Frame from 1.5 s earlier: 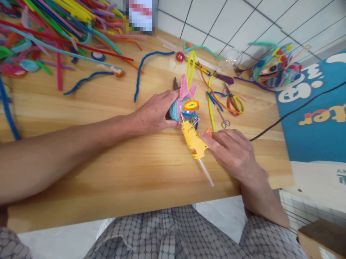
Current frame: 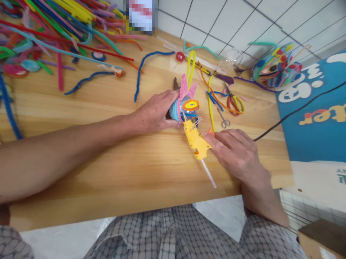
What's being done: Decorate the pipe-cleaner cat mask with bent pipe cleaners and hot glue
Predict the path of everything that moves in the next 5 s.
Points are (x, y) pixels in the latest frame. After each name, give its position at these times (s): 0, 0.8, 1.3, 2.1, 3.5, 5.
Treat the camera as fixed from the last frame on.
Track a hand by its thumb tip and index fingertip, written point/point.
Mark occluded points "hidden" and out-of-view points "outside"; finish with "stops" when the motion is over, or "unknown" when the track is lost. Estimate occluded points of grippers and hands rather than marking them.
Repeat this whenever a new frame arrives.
yellow hot glue gun: (196, 140) (195, 140) (193, 141) (194, 140) (194, 142) (277, 105)
right hand: (211, 139)/(202, 133) (211, 139)/(200, 133) (209, 138)/(200, 134) (209, 138)/(201, 134) (211, 139)/(199, 134) (269, 103)/(265, 111)

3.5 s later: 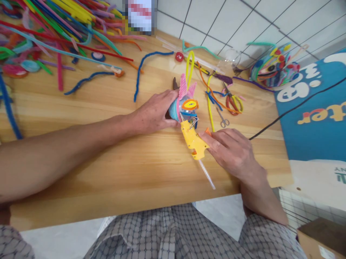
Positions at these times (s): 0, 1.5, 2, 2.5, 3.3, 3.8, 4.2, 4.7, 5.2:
yellow hot glue gun: (194, 141) (271, 104) (267, 111) stops
left hand: (177, 121)/(180, 104) (178, 121)/(183, 102) (180, 122)/(180, 107) (178, 122)/(183, 102) (182, 111)/(180, 110) (178, 112)/(179, 110) (180, 109)/(177, 112) (180, 110)/(180, 112) (183, 110)/(183, 109)
right hand: (210, 139)/(198, 133) (268, 103)/(264, 111) (252, 127)/(257, 126) (187, 121)/(184, 115) (186, 120)/(182, 116) stops

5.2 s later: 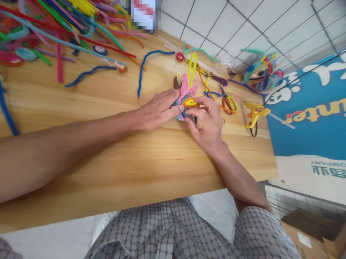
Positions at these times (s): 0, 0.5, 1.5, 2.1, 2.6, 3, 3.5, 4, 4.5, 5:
yellow hot glue gun: (256, 112) (256, 112) (256, 112) (256, 112) (256, 112) (256, 112) (256, 112) (264, 105) (229, 105) (226, 107)
left hand: (185, 108)/(184, 107) (186, 120)/(181, 106) (176, 115)/(179, 98) (175, 117)/(176, 101) (175, 117)/(176, 101) (174, 116)/(178, 97) (178, 119)/(181, 100) (180, 119)/(187, 95) (180, 122)/(189, 96) (180, 122)/(190, 96)
right hand: (186, 117)/(183, 113) (186, 118)/(192, 107) (195, 105)/(195, 97) (196, 110)/(195, 101) (198, 106)/(196, 100) (194, 107)/(194, 101) (251, 126)/(258, 126) (252, 109)/(254, 110) (212, 110)/(220, 105) (210, 110)/(219, 109)

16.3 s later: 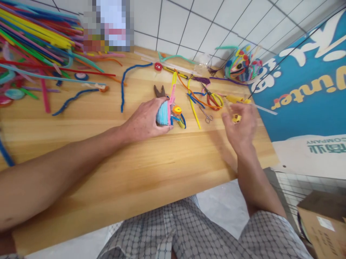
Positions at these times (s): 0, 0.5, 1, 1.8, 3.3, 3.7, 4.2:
left hand: (168, 125)/(172, 101) (171, 127)/(170, 100) (174, 129)/(170, 99) (172, 118)/(170, 102) (170, 118)/(169, 101) (168, 119)/(167, 103) (168, 118)/(164, 113)
right hand: (222, 114)/(228, 108) (177, 119)/(173, 119) (181, 119)/(173, 120) (181, 119)/(175, 118) (175, 119)/(177, 107) (177, 117)/(180, 105) (172, 120)/(179, 104)

